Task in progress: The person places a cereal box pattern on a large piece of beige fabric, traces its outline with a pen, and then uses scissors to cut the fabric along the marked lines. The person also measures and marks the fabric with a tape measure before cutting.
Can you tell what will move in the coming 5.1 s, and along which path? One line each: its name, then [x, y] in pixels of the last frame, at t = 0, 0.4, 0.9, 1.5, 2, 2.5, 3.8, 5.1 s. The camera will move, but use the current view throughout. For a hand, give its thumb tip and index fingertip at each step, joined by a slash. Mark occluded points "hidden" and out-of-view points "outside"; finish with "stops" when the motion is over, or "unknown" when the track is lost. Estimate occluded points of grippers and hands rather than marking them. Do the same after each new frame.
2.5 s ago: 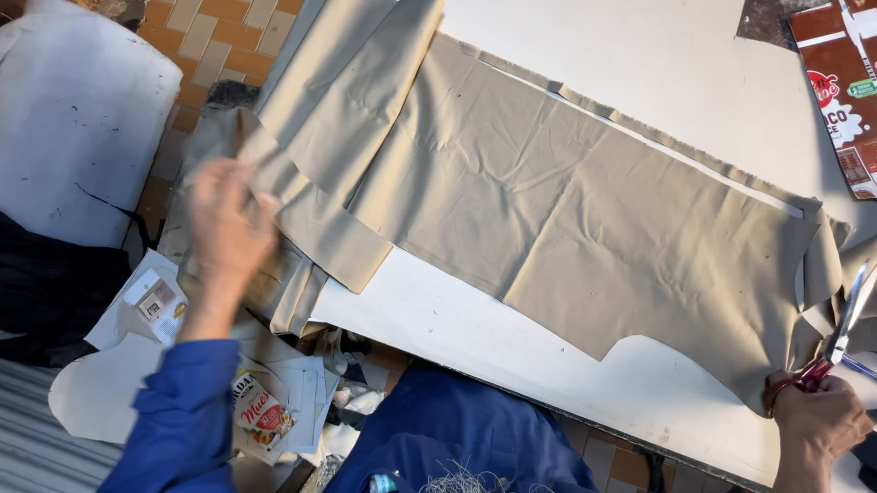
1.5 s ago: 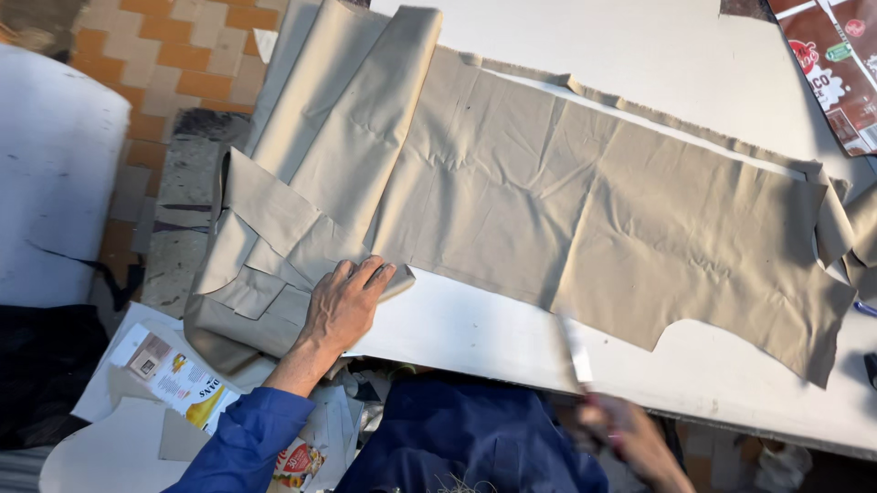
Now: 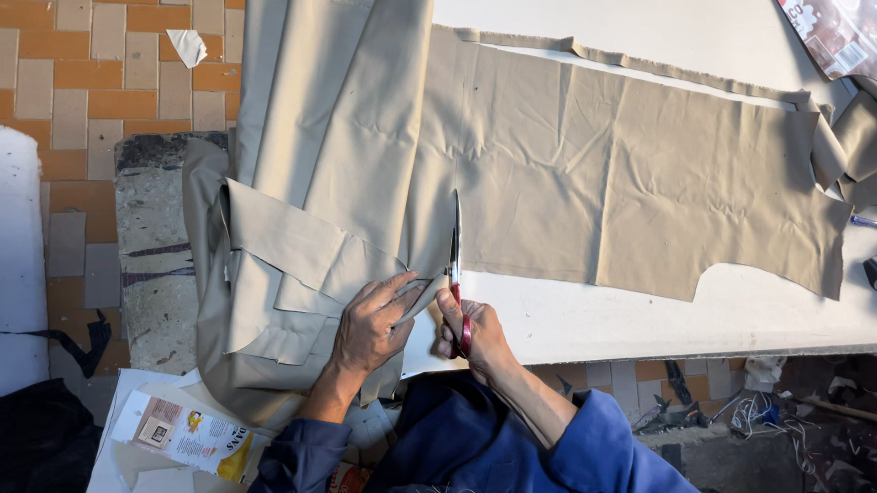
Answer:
red-handled scissors: [455, 274] [459, 253] [456, 275] [458, 238] [460, 206] [463, 175] [468, 124] [850, 250]
beige fabric garment panel: [644, 185] [644, 185] [644, 185] [644, 185] [644, 185] [644, 185] [644, 185] [616, 182]
large folded beige fabric: [322, 205] [324, 204] [323, 203] [321, 199] [320, 203] [324, 202] [324, 190] [462, 162]
left hand: [408, 315]/[420, 286] [409, 315]/[419, 286] [410, 318]/[421, 288] [406, 313]/[417, 287] [399, 313]/[411, 291] [401, 313]/[409, 297] [400, 317]/[412, 297] [483, 137]/[458, 115]
right hand: [446, 289]/[447, 323] [454, 258]/[452, 299] [445, 288]/[448, 324] [449, 246]/[449, 285] [454, 211]/[453, 253] [458, 177]/[455, 219] [456, 113]/[461, 160] [793, 272]/[820, 249]

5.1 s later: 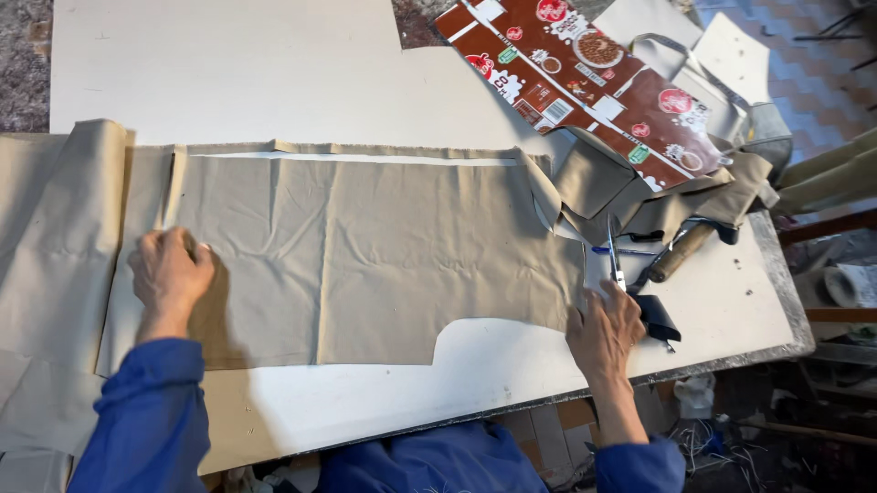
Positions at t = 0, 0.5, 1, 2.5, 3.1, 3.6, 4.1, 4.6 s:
beige fabric garment panel: [363, 257] [349, 277] [373, 187] [273, 220] stops
brown cereal box pattern: [575, 82] [575, 82] [575, 82] [582, 77] [565, 31] [369, 184] [364, 202] [378, 194]
left hand: [214, 239]/[189, 223] [189, 273]/[165, 280] [352, 367]/[356, 373] [243, 387]/[227, 388] [392, 209]/[396, 183] [290, 217]/[275, 181] [301, 206]/[279, 187] [323, 190]/[294, 175]
right hand: [570, 311]/[588, 285] [523, 267]/[529, 255] [453, 86]/[473, 38] [682, 132]/[674, 144] outside [687, 136]/[687, 68] [444, 298]/[458, 282] [454, 292]/[475, 286]

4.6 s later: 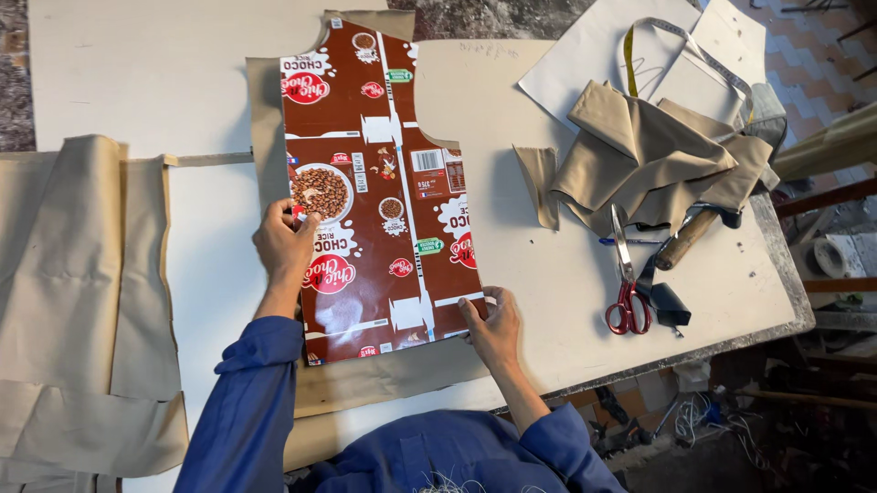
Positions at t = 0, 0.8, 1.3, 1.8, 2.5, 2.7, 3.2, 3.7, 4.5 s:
blue pen: [626, 242] [626, 242] [626, 242] [538, 250] [393, 261] [326, 300] [313, 326] [314, 320] [508, 305]
left hand: [324, 204]/[293, 190] [330, 214]/[297, 205] [329, 215]/[297, 207] [375, 278]/[361, 253] [405, 322]/[388, 289] [408, 323]/[383, 283] [403, 321]/[383, 280] [405, 329]/[387, 291] [288, 337]/[287, 320]
right hand: [462, 297]/[482, 290] [477, 316]/[489, 314] [478, 317]/[484, 320] [610, 258]/[602, 244] [394, 273]/[397, 257] [326, 309]/[337, 299] [315, 343]/[331, 326] [314, 342]/[335, 325] [492, 311]/[497, 304]

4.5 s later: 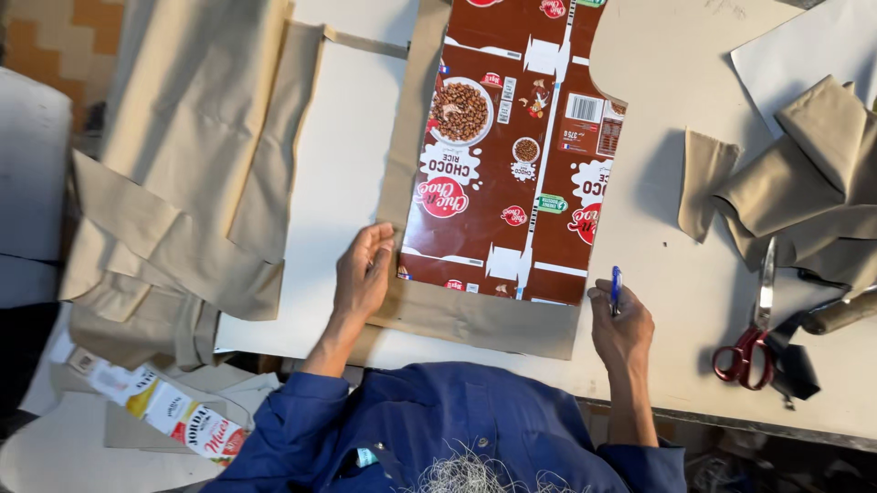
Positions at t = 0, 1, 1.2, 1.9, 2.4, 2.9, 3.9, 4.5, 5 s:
brown cereal box pattern: [518, 123] [506, 102] [450, 85] [286, 91] stops
blue pen: [615, 290] [651, 274] [633, 290] [655, 332] [614, 324] [695, 344] [577, 307] [796, 307] outside
left hand: [389, 239]/[391, 223] [410, 174]/[405, 132] [339, 141]/[329, 87] [259, 191]/[230, 170] [355, 265]/[358, 254] [382, 276]/[386, 264] [392, 284]/[397, 272] [443, 305]/[451, 294] [421, 382]/[417, 368]
right hand: [595, 290]/[600, 285] [631, 269]/[617, 262] [614, 286]/[604, 283] [630, 315]/[614, 314] [597, 323]/[590, 323] [669, 338]/[666, 327] [557, 313]/[578, 313] [765, 282]/[780, 284] outside

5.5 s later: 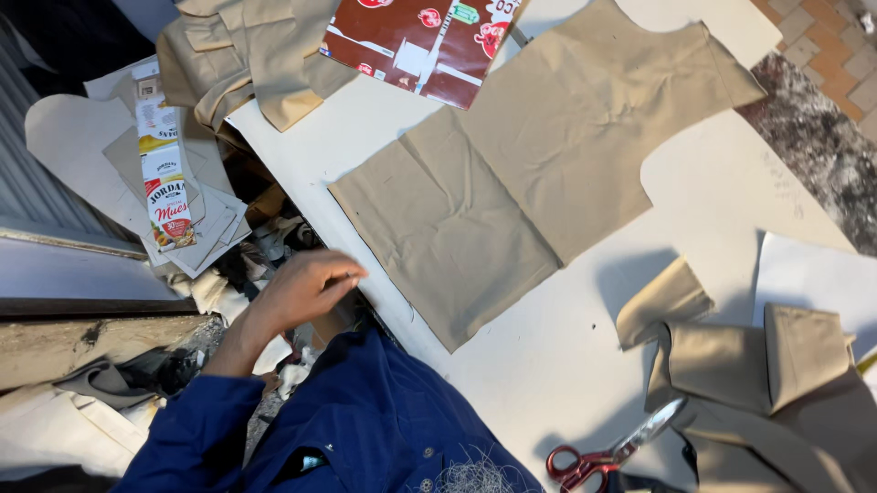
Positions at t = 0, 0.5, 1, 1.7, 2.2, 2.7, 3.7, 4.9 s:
blue pen: outside [715, 369] [516, 307] [497, 309] [629, 287] [764, 334] [503, 334] [505, 350]
yellow and white tape measure: [852, 380] [609, 333] [442, 178] [489, 170] [536, 218] [490, 175] [356, 118] [328, 115]
crumpled beige fabric scrap: [761, 383] [761, 383] [662, 270] [690, 299] [693, 320] [716, 344] [635, 271] [635, 271]
left hand: [359, 280]/[366, 273] [540, 321]/[562, 295] [406, 108]/[403, 85] [459, 189]/[476, 157] [464, 198]/[464, 202] [346, 114]/[351, 126] [416, 217]/[413, 223] [396, 205]/[385, 200]

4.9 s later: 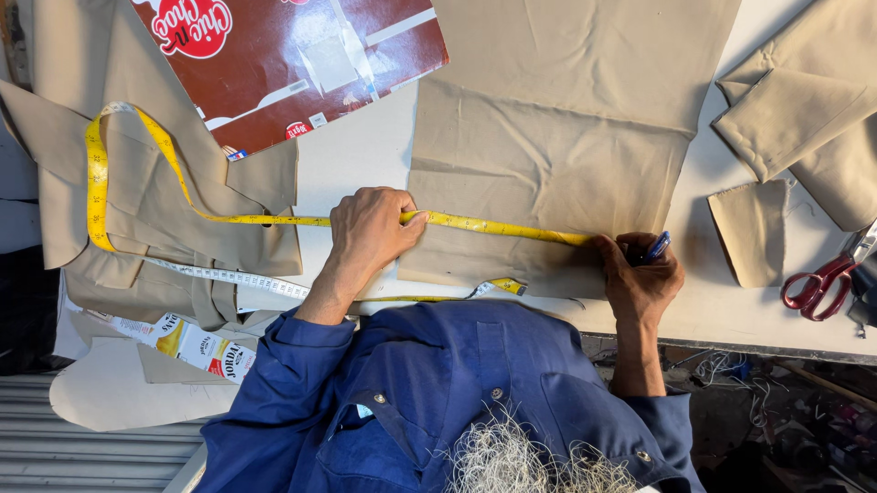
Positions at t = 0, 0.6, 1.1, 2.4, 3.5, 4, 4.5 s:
blue pen: [655, 251] [656, 249] [665, 256] [671, 252] [683, 238] [682, 240] [677, 244]
yellow and white tape measure: [288, 220] [285, 220] [437, 222] [280, 217] [309, 196] [307, 198] [354, 204]
left hand: [427, 219]/[410, 224] [428, 219]/[408, 224] [428, 222]/[408, 220] [428, 217]/[408, 221] [439, 203]/[422, 194] [439, 205]/[419, 199] [564, 260]/[579, 253]
right hand: [600, 236]/[616, 243] [601, 235]/[615, 242] [614, 241]/[637, 242] [616, 238]/[639, 242] [629, 223]/[654, 222] [629, 225]/[654, 224] [629, 230]/[654, 232]

